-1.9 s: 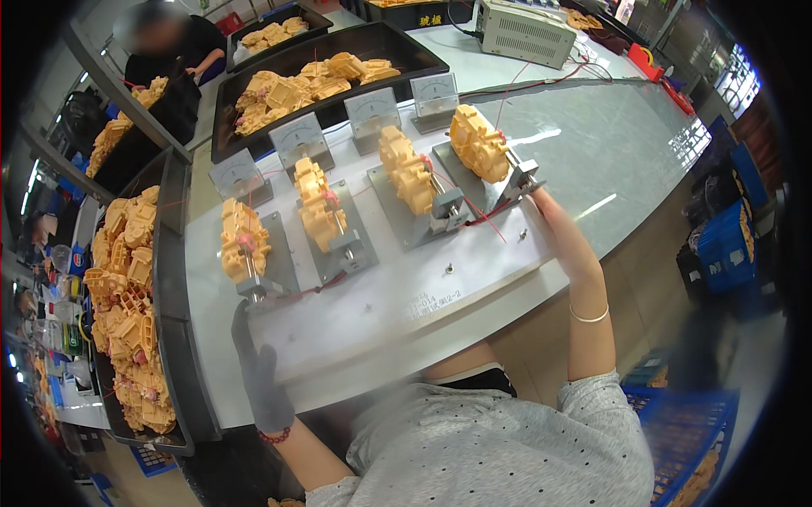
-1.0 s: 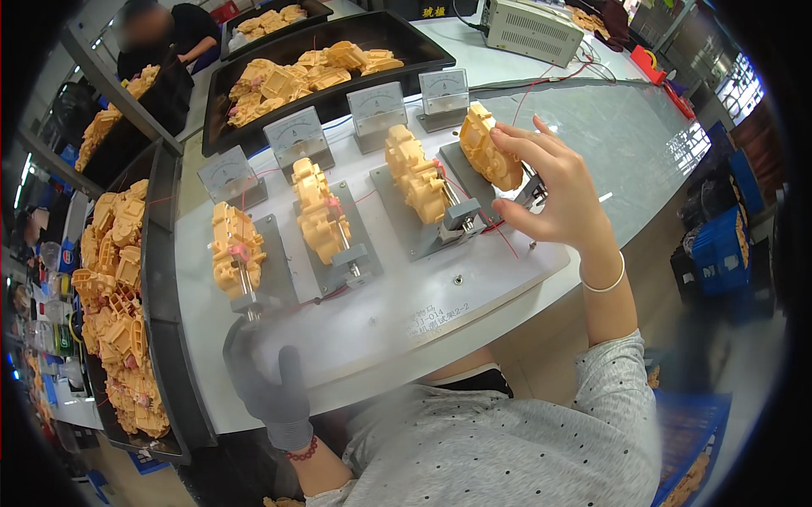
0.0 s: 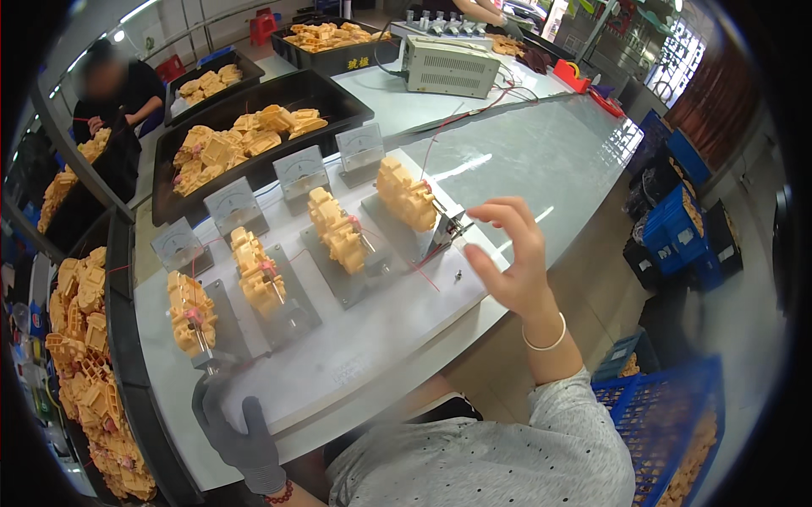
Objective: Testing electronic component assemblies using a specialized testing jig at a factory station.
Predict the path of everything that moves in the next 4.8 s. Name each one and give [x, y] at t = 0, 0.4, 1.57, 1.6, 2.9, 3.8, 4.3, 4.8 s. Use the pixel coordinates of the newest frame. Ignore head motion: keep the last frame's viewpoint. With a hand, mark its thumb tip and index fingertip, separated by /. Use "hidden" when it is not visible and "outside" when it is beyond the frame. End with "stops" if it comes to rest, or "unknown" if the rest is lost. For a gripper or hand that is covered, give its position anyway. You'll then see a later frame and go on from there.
left hand: [245, 402]/[218, 381] [246, 396]/[220, 373] [240, 408]/[237, 409] [240, 408]/[237, 409] [320, 366]/[309, 366] [242, 402]/[241, 409] [237, 398]/[237, 407] [235, 403]/[232, 406]
right hand: [473, 249]/[473, 216] [473, 390]/[490, 361] [370, 332]/[375, 322] [375, 328]/[381, 319] [453, 275]/[456, 272] [346, 390]/[350, 382] [334, 396]/[334, 382] [337, 396]/[337, 378]

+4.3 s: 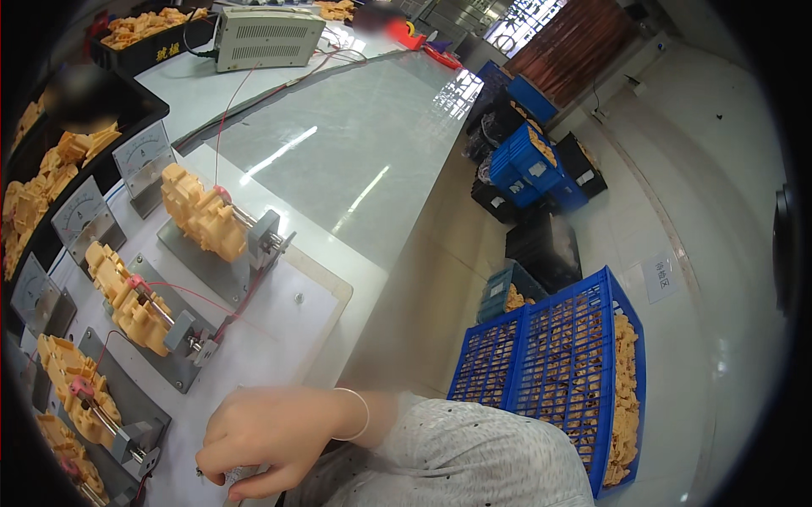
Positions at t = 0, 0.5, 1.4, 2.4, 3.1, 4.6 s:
right hand: [241, 494]/[230, 477] [243, 491]/[231, 472] [208, 484]/[204, 468] [209, 476]/[202, 463] [227, 477]/[209, 464] [255, 389]/[255, 382]

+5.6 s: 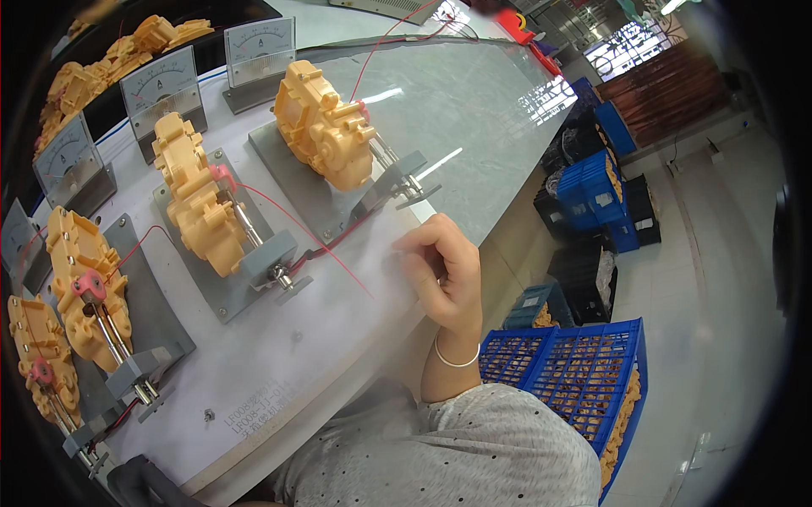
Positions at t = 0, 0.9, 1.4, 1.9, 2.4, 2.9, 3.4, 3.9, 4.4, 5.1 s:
left hand: [131, 450]/[140, 459] [154, 446]/[147, 450] [142, 452]/[141, 454] [154, 456]/[149, 457] [155, 452]/[154, 454] [142, 459]/[136, 461] [49, 342]/[47, 325] unknown
right hand: [401, 259]/[404, 251] [421, 252]/[421, 243] [299, 343]/[310, 335] [296, 316]/[305, 303] [294, 317]/[306, 303] [308, 364]/[311, 360] [173, 499]/[105, 457] [188, 447]/[134, 387] [197, 422]/[151, 372] [264, 338]/[259, 253]

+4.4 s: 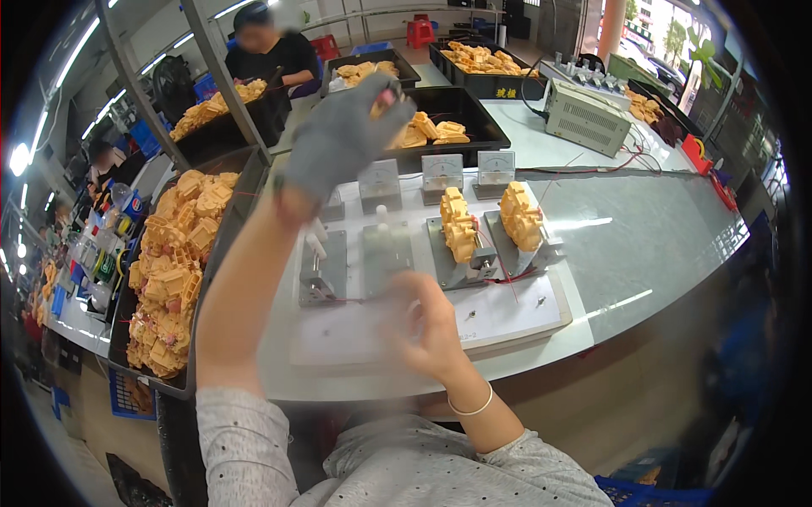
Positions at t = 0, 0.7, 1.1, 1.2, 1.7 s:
yellow plastic gearbox assembly: [458, 224] [423, 90] [444, 105] [444, 105] hidden
yellow plastic gearbox assembly: [520, 215] [520, 215] [526, 224] [517, 217] [406, 102]
left hand: [417, 120]/[394, 109] [445, 91]/[432, 85] [556, 233]/[530, 218] [515, 237]/[521, 227] [401, 107]/[394, 83]
right hand: [390, 322]/[395, 281] [456, 305]/[476, 263] [535, 276]/[554, 252] [536, 283]/[551, 263] [508, 280]/[529, 243]

